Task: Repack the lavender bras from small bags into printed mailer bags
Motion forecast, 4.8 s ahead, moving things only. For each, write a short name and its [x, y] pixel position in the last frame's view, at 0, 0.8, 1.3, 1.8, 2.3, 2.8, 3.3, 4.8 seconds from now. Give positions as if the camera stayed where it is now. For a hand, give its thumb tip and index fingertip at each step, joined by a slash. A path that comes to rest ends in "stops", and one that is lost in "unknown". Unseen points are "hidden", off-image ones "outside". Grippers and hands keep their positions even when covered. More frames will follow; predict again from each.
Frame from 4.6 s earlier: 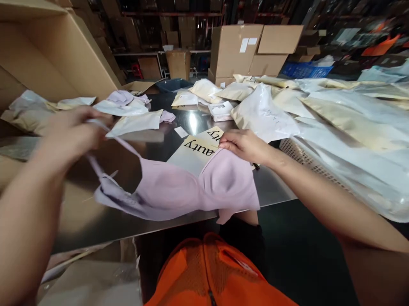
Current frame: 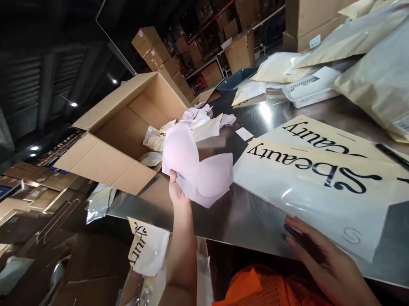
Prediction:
lavender bra with tags: [194, 170] [191, 177] [286, 222] [278, 215] [290, 214] [288, 210] [289, 210] [297, 200]
left hand: [172, 171]/[179, 159] [176, 170]/[195, 165] [310, 283]/[312, 241] [274, 210]/[270, 215] [293, 211]/[277, 220] [282, 196]/[270, 204] [284, 199]/[267, 205] [287, 193]/[273, 201]
right hand: [289, 240]/[285, 222] [281, 244]/[275, 230] outside/[298, 294] [294, 234]/[293, 227] [282, 227]/[305, 245] [294, 244]/[295, 254] [297, 230]/[311, 244] [297, 225]/[305, 242]

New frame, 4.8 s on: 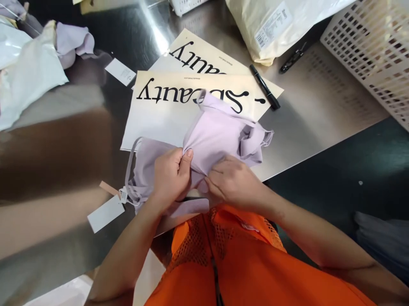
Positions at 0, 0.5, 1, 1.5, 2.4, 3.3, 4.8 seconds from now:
lavender bra with tags: [201, 153] [197, 164] [199, 162] [192, 164] [193, 164] [195, 164] [175, 178]
left hand: [191, 149]/[180, 168] [185, 144]/[179, 166] [191, 156]/[183, 167] [171, 198]/[169, 204] [193, 173]/[185, 186] [183, 170]/[180, 184] [31, 255]/[27, 265]
right hand: [206, 182]/[214, 192] [231, 186]/[241, 203] [216, 166]/[229, 180] [270, 151]/[279, 153] [212, 171]/[213, 155] [219, 166]/[223, 146] [300, 132]/[315, 130]

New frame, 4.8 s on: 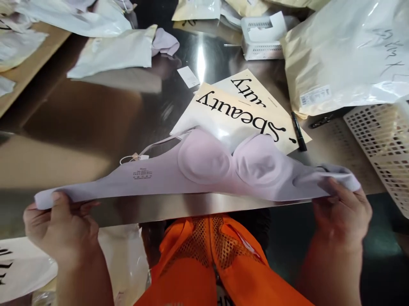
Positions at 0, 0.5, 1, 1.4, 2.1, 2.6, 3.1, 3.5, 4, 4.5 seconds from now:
lavender bra with tags: [227, 170] [227, 172] [228, 166] [244, 169] [272, 169] [269, 170] [286, 177] [287, 186] [295, 187] [297, 191]
left hand: [72, 188]/[63, 196] [65, 193]/[54, 206] unknown
right hand: [324, 175]/[335, 178] [359, 184]/[352, 178] [319, 183]/[355, 178] [251, 184]/[250, 192] [256, 182]/[247, 187] [242, 189]/[241, 199] [287, 195]/[283, 212] [291, 188]/[280, 205] [301, 201]/[286, 217] [319, 206]/[302, 224]

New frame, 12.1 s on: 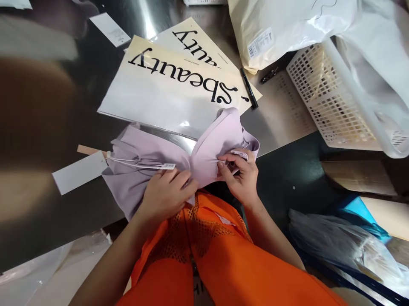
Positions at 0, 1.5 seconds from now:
lavender bra with tags: [190, 166] [173, 166]
left hand: [185, 184]/[193, 183] [104, 240]/[114, 227]
right hand: [221, 162]/[219, 158] [173, 173]/[177, 148]

